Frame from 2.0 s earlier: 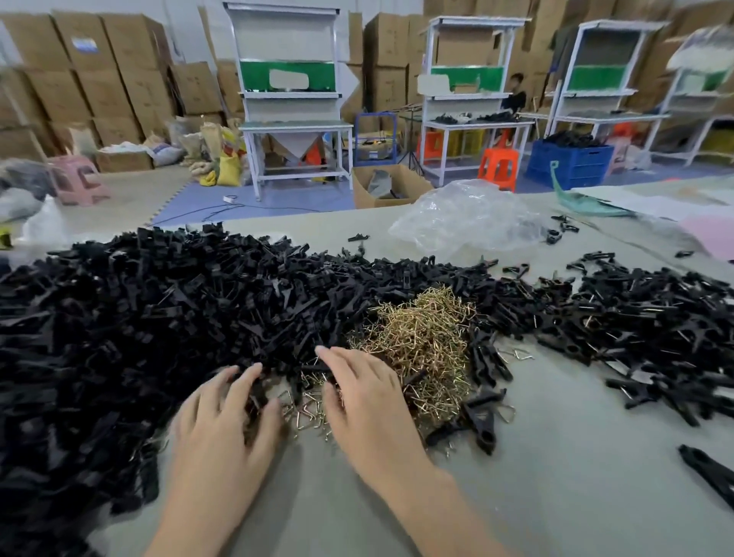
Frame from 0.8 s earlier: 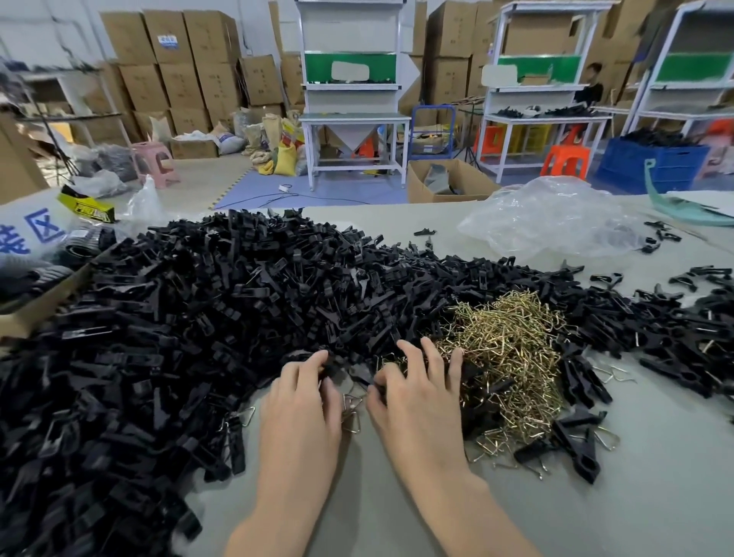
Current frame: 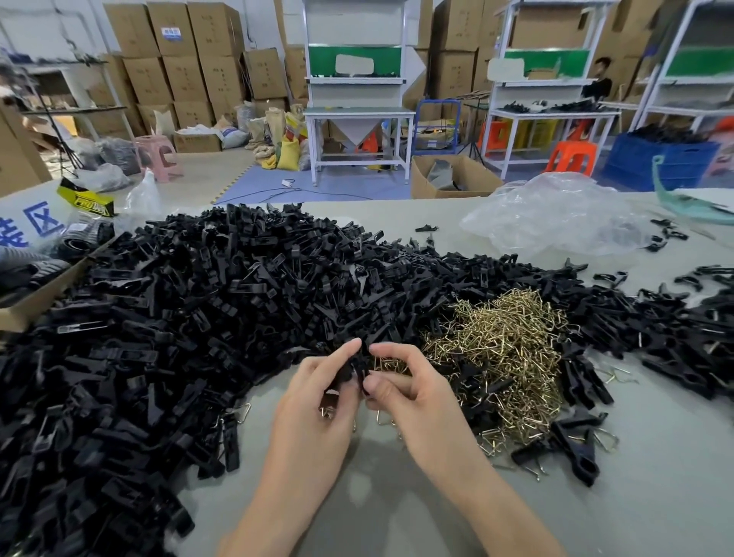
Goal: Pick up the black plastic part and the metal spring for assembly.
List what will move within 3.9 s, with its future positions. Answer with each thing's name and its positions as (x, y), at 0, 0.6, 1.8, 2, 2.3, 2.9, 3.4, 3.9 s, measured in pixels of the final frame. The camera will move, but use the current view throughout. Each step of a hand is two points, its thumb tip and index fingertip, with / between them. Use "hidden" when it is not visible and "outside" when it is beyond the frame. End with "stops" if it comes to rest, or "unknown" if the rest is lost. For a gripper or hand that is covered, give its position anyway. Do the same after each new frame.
black plastic clip half: (365, 365) (403, 380) (372, 371) (371, 371) (372, 370) (372, 370) (374, 374) (423, 349)
black plastic clip half: (345, 373) (342, 367) (360, 369) (361, 369) (364, 368) (364, 367) (366, 370) (418, 346)
left hand: (353, 384)/(363, 338) (336, 371)/(351, 332) (356, 377)/(365, 360) (353, 373)/(365, 355) (355, 373)/(367, 355) (355, 374)/(367, 356) (348, 374)/(369, 358) (363, 413)/(353, 405)
right hand: (368, 375)/(368, 351) (357, 388)/(359, 354) (362, 393)/(367, 336) (361, 395)/(364, 337) (362, 394)/(364, 336) (362, 392)/(367, 334) (365, 386)/(360, 354) (406, 356)/(409, 338)

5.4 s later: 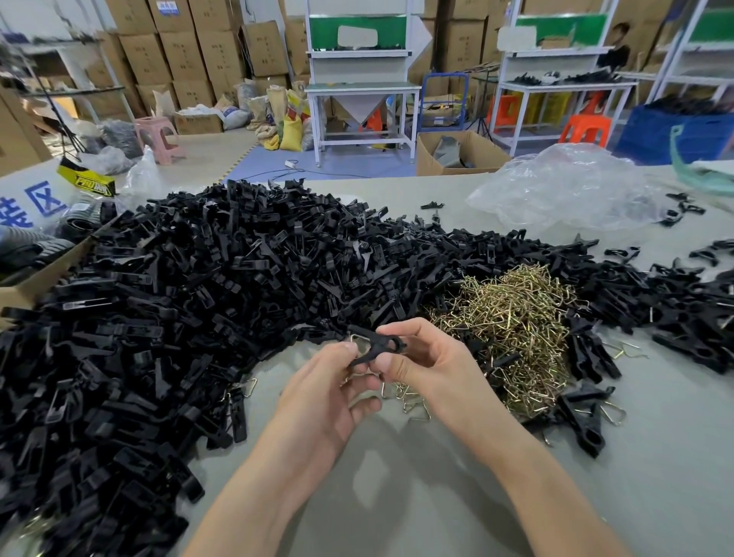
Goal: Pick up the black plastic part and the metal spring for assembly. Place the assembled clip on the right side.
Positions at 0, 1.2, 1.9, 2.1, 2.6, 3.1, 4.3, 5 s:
black plastic clip half: (378, 345) (378, 367) (372, 362) (378, 360) outside hidden hidden hidden
black plastic clip half: (372, 336) (370, 364) (367, 356) (375, 355) outside hidden hidden hidden
black plastic clip half: hidden hidden hidden hidden hidden hidden (400, 313) (410, 351)
black plastic clip half: hidden hidden hidden hidden hidden hidden (331, 341) (367, 341)
left hand: (366, 350)/(371, 351) (368, 370)/(369, 355) (356, 348)/(373, 333) (359, 344)/(384, 335) (366, 352)/(387, 343) (350, 363)/(357, 347) (322, 354)/(313, 322) (370, 361)/(367, 325)
right hand: (373, 360)/(375, 335) (390, 360)/(368, 346) (376, 369)/(364, 350) (380, 369)/(373, 357) outside/(662, 244) (411, 348)/(404, 315) (410, 317)/(409, 297) (409, 345)/(397, 326)

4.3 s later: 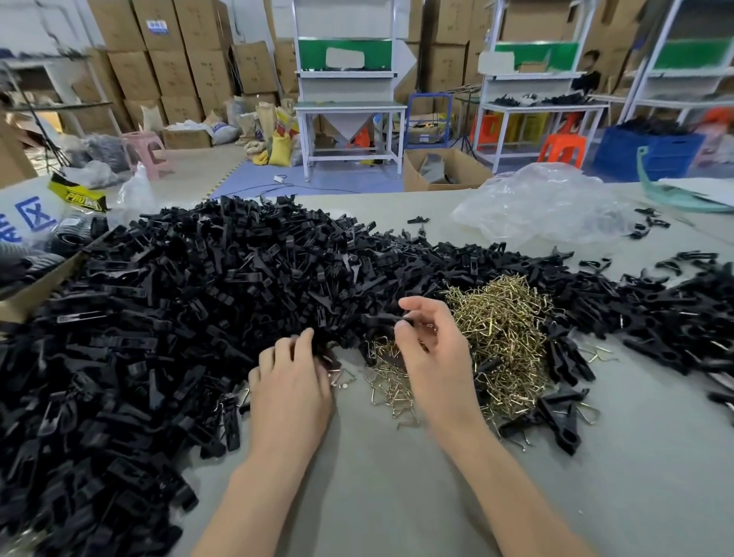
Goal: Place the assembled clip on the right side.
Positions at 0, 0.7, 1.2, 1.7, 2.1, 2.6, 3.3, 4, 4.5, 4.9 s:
black plastic clip half: (388, 322) (397, 358) (388, 350) (389, 350) (392, 350) (393, 343) (394, 345) (383, 353) (380, 355) (384, 345)
black plastic clip half: (321, 350) (356, 349) (367, 346) (373, 348) (377, 348) (381, 344) (392, 343) (378, 353) (377, 354) (380, 348)
brass wire spring: hidden hidden hidden hidden hidden hidden hidden (338, 369) (349, 363) (356, 371)
left hand: (313, 363)/(303, 332) (359, 369)/(356, 334) (369, 362)/(363, 350) (367, 364)/(374, 356) (370, 365)/(380, 354) (377, 373)/(379, 345) (338, 385)/(335, 376) (328, 355)/(341, 348) (331, 350)/(344, 348) (340, 357)/(354, 350)
right hand: (397, 326)/(396, 306) (397, 352)/(385, 334) (382, 364)/(381, 323) (381, 365)/(378, 329) (387, 359)/(385, 326) (383, 354)/(369, 337) (380, 366)/(377, 340) (378, 369)/(370, 341) (363, 374)/(359, 352) (365, 367)/(365, 344)

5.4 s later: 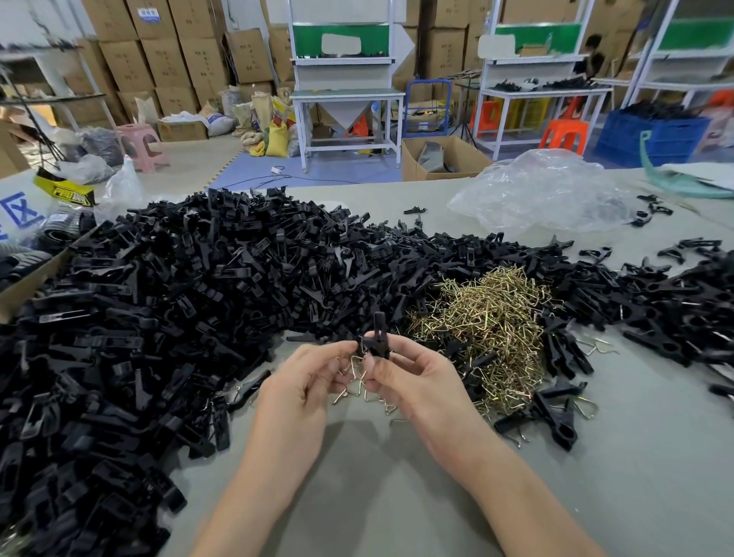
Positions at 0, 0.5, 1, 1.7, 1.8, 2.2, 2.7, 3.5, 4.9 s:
black plastic clip half: (378, 339) (366, 359) (365, 370) (361, 375) (361, 376) (357, 379) (355, 370) (351, 379) hidden
black plastic clip half: (374, 341) (361, 352) (359, 363) (356, 369) (356, 370) (352, 373) (348, 366) (344, 374) hidden
brass wire spring: (354, 359) (344, 359) (345, 376) hidden hidden hidden hidden hidden hidden
left hand: (332, 363)/(359, 347) (328, 358)/(339, 348) (341, 369)/(338, 342) (355, 369)/(375, 358) (355, 369)/(377, 354) (345, 365)/(376, 354) (340, 365)/(364, 346) (334, 364)/(351, 360) (343, 353)/(368, 352)
right hand: (361, 363)/(358, 339) (370, 375)/(356, 338) (377, 376)/(359, 353) (376, 382)/(360, 364) (373, 383)/(360, 366) (371, 382)/(353, 362) (377, 376)/(353, 351) (366, 382)/(356, 364) (534, 303)/(519, 287)

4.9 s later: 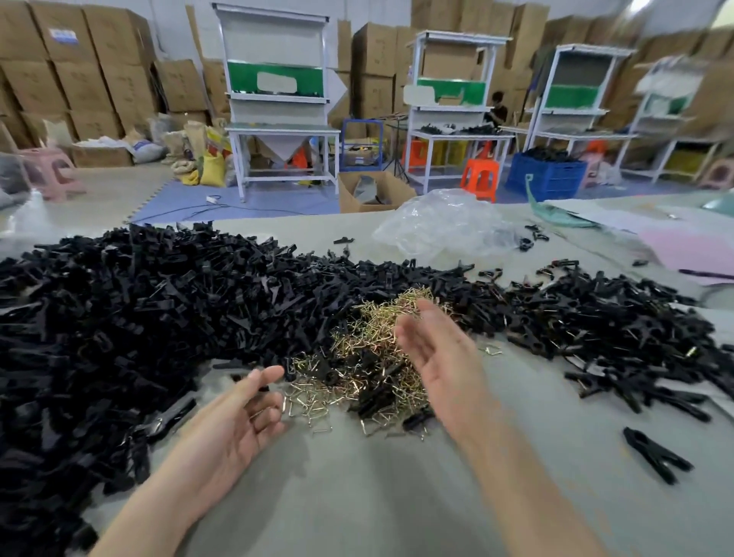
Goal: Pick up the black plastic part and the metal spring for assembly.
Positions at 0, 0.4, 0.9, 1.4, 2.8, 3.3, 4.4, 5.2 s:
black plastic clip half: hidden (246, 382) (246, 382) (245, 382) (281, 381) (286, 380) (299, 377) (299, 377)
black plastic clip half: hidden hidden hidden (191, 379) (272, 382) (278, 380) (297, 368) (291, 369)
brass wire spring: hidden hidden hidden hidden hidden hidden (242, 413) (266, 384)
left hand: (262, 374)/(288, 372) (190, 406)/(180, 389) (176, 411)/(183, 377) (176, 422)/(169, 390) (261, 384)/(272, 373) (290, 395)/(290, 368) (246, 409)/(246, 395) (256, 387)/(262, 377)
right hand: (420, 317)/(410, 306) (292, 383)/(285, 355) (274, 383)/(264, 374) (244, 379)/(246, 376) (276, 399)/(262, 376) (289, 388)/(269, 400) (303, 380)/(308, 362) (305, 381)/(304, 360)

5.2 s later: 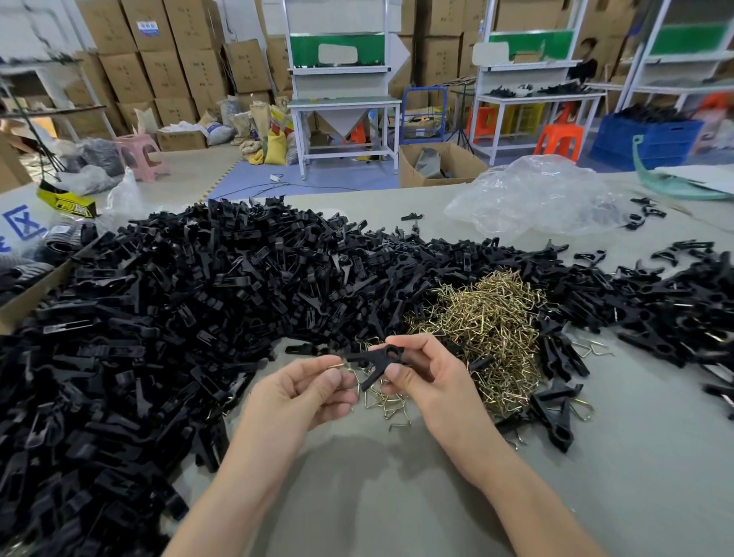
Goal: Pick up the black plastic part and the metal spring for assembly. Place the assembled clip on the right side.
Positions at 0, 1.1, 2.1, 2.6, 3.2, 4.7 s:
black plastic clip half: (380, 365) (379, 367) (377, 375) (374, 383) (364, 374) hidden
black plastic clip half: (372, 356) (367, 359) (362, 368) (360, 375) (355, 366) hidden
brass wire spring: (345, 370) (366, 374) hidden hidden hidden hidden
left hand: (336, 373)/(342, 362) (364, 375)/(373, 366) (375, 382)/(387, 352) (370, 388)/(384, 364) (348, 362)/(372, 350) (277, 391)/(267, 370)
right hand: (385, 369)/(385, 347) (385, 371)/(379, 348) (382, 377)/(370, 354) (386, 372)/(369, 359) (383, 370)/(368, 353) (376, 367)/(363, 337)

